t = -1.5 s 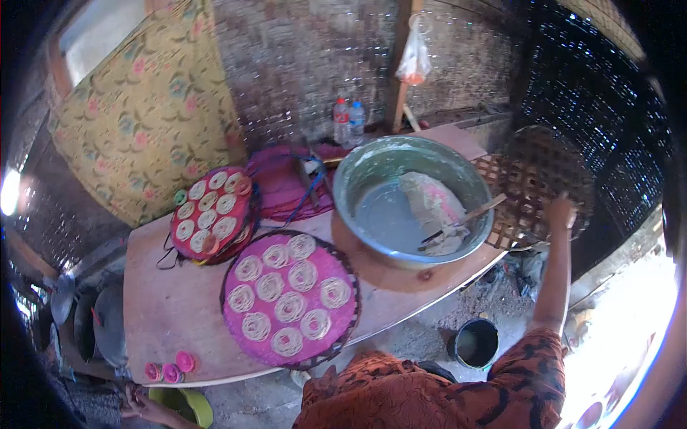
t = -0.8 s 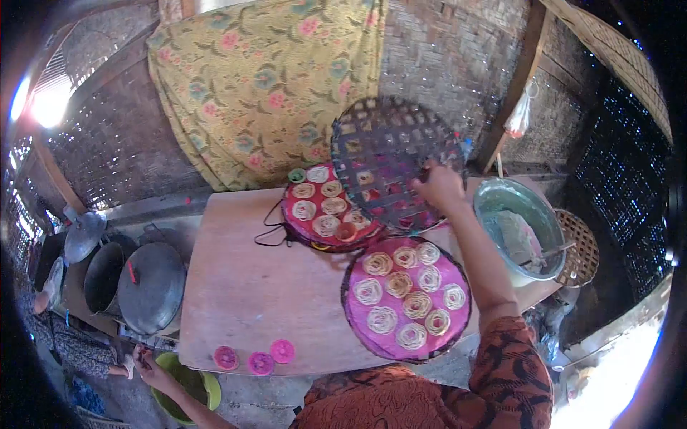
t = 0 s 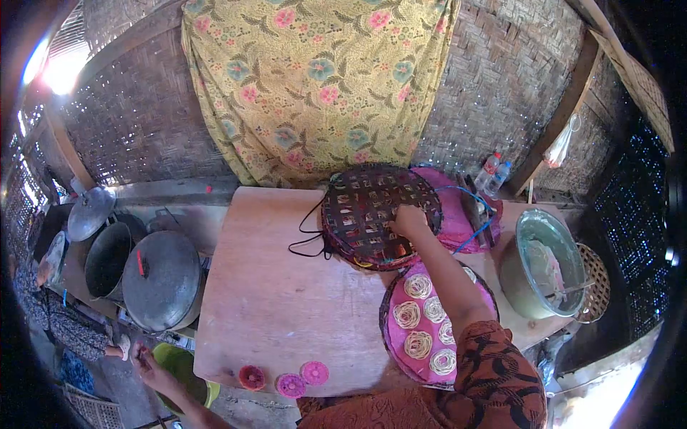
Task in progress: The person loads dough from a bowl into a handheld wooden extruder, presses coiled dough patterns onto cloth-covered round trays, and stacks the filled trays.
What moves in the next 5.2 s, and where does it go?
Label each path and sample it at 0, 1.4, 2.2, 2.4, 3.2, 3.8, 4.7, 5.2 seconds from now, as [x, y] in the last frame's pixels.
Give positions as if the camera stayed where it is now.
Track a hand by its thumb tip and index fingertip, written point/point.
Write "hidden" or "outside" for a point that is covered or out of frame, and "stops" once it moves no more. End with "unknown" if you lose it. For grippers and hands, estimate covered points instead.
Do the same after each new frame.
dark woven bamboo tray: [380, 212] [383, 212] [383, 212] [374, 214] [281, 238] stops
stack of filled trays with cord handles: [376, 236] [379, 231] [385, 226] [376, 231] [284, 256] stops
left hand: [142, 352]/[137, 344] [292, 229]/[291, 229] [263, 141]/[264, 132] [244, 123]/[249, 115] [112, 188]/[118, 177] [208, 310]/[202, 302] [389, 342]/[380, 340] [379, 337]/[372, 334]
right hand: [389, 225]/[404, 216] [476, 208]/[498, 209] [495, 130]/[486, 129] [489, 116]/[481, 117] [414, 130]/[398, 136] [447, 242]/[448, 232] [510, 320]/[509, 317] [494, 311]/[491, 309]

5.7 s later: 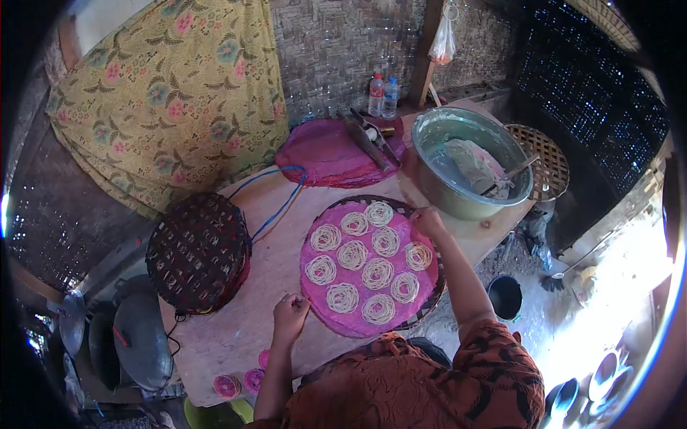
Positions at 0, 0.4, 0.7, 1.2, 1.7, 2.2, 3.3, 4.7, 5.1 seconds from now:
pink cloth with twelve dough coils: [367, 266] [372, 263] [324, 239] [188, 236] [195, 244] stops
bright pink plastic spacer cup: [265, 358] [265, 358] [265, 358] [265, 358] [265, 358] [265, 358] [207, 280] [215, 276] [215, 276]
rose pink plastic spacer cup: [227, 386] [227, 386] [227, 386] [227, 386] [227, 386] [227, 386] [227, 386] [194, 190] [222, 186]
orange plastic spacer cup: hidden hidden hidden hidden hidden hidden hidden [195, 194] [222, 192]
left hand: [308, 302]/[303, 303] [313, 294]/[309, 296] [239, 273]/[238, 275] [133, 278]/[136, 280] [152, 287]/[154, 292] [153, 286]/[152, 291] [168, 359]/[165, 359] stops
right hand: [414, 219]/[413, 218] [412, 212]/[413, 210] [358, 161]/[358, 161] [207, 160]/[211, 159] [216, 189]/[222, 188] [234, 323]/[226, 321] [196, 278]/[193, 274] [190, 188]/[198, 180] [218, 185]/[225, 176]

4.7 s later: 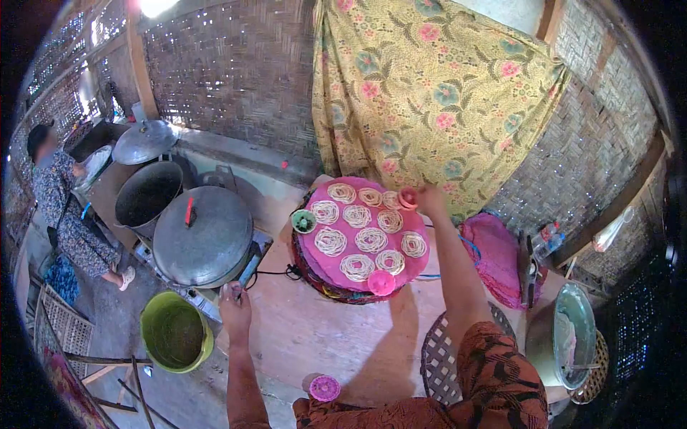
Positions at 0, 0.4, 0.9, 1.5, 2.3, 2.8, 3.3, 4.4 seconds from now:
rose pink plastic spacer cup: [409, 196] [419, 211] [414, 297] [372, 362] [362, 375] stops
orange plastic spacer cup: [408, 201] [417, 216] stops
left hand: [242, 292]/[238, 287] [243, 292]/[239, 286] [244, 292]/[240, 288] [243, 296]/[239, 289] [306, 265]/[302, 263] [305, 263]/[302, 260] [294, 277]/[291, 272] [446, 393]/[438, 391]
right hand: [409, 192]/[418, 192] [419, 208]/[427, 205] [420, 296]/[414, 290] [379, 357]/[374, 352] [424, 263]/[416, 266] [420, 266]/[416, 268] [454, 294]/[449, 291] [526, 291]/[548, 286]

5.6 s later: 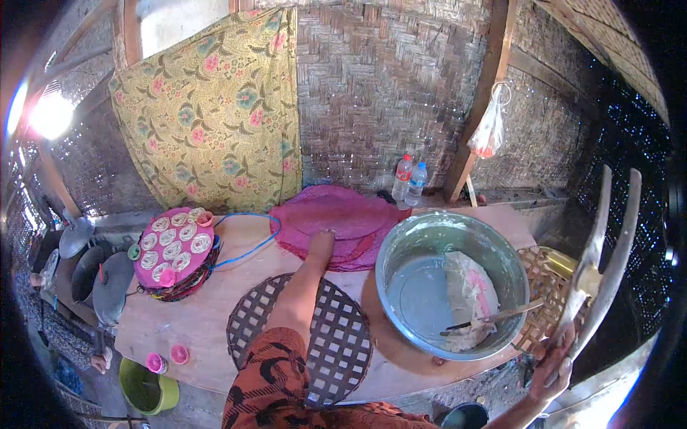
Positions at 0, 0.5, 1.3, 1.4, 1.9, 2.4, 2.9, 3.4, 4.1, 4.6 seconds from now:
purple-pink round mesh cloth: [333, 223] [301, 273] [293, 337] stops
wooden dough extruder with brass nozzle: [593, 277] [588, 279] [462, 285] [435, 299] [258, 359] [238, 344] [229, 343] [234, 345] [222, 317] [218, 316]
left hand: [332, 238]/[331, 237] [282, 323]/[284, 316] [330, 361]/[326, 355] [335, 362]/[327, 351] [177, 267]/[216, 269] [194, 287]/[204, 295] [186, 282]/[194, 290] [196, 290]/[204, 301] [177, 265]/[183, 273] [172, 264]/[180, 271]
right hand: [572, 362]/[569, 321] [568, 351]/[565, 310] [473, 380]/[462, 317] [454, 392]/[440, 331] [340, 378]/[306, 388] [259, 359]/[273, 384] [254, 363]/[269, 384] [270, 372]/[281, 387] [241, 331]/[256, 352] [230, 327]/[250, 352]

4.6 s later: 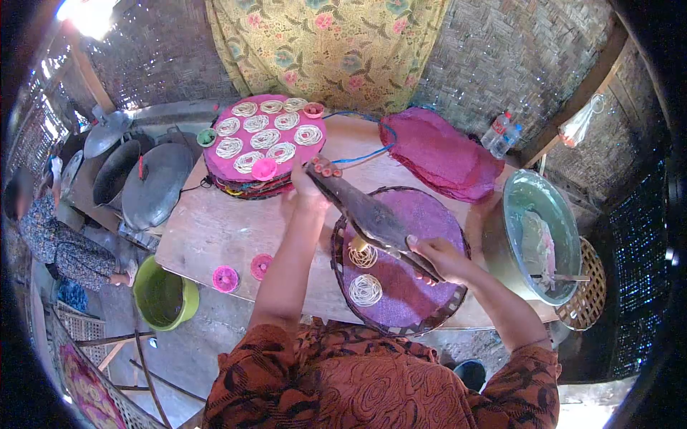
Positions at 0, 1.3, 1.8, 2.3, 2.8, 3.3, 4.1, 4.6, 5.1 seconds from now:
wooden dough extruder with brass nozzle: [375, 222] [389, 193] [389, 191] [376, 174] [334, 275] [371, 273] [381, 140] [156, 271] [272, 295]
wooden-handled dough spatula: [562, 277] [562, 277] [562, 277] [562, 277] [562, 277] [562, 277] [562, 277] [554, 279] [543, 260]
left hand: [298, 151]/[314, 161] [309, 142]/[326, 152] [313, 143]/[325, 154] [298, 123]/[322, 132] [366, 291]/[374, 274] [385, 297]/[402, 294] [332, 147]/[345, 121] [154, 282]/[140, 247] [341, 271]/[315, 243]
right hand: [412, 237]/[416, 267] [421, 198]/[433, 231] [421, 199]/[434, 226] [426, 187]/[422, 220] [377, 244]/[384, 251] [319, 255]/[289, 229] [539, 230]/[539, 219] [573, 276]/[570, 275] [553, 267]/[550, 267]

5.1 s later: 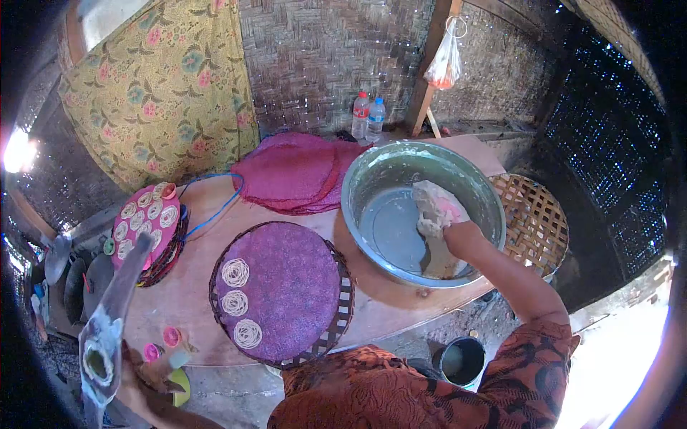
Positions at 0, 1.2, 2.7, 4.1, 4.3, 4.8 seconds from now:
wooden dough extruder with brass nozzle: [105, 349] [383, 169] [343, 156] [229, 214] [247, 171] [259, 187]
wooden-handled dough spatula: [445, 231] [505, 189] [494, 242] stops
left hand: [140, 331]/[129, 315] [415, 170]/[401, 149] [297, 78]/[306, 81] [182, 295]/[171, 275] [120, 295]/[116, 287] [100, 280]/[99, 275]
right hand: [452, 237]/[452, 237] [557, 244]/[553, 218] [472, 257]/[423, 266] [256, 250]/[259, 213] [264, 199]/[274, 172] [266, 206]/[276, 184]

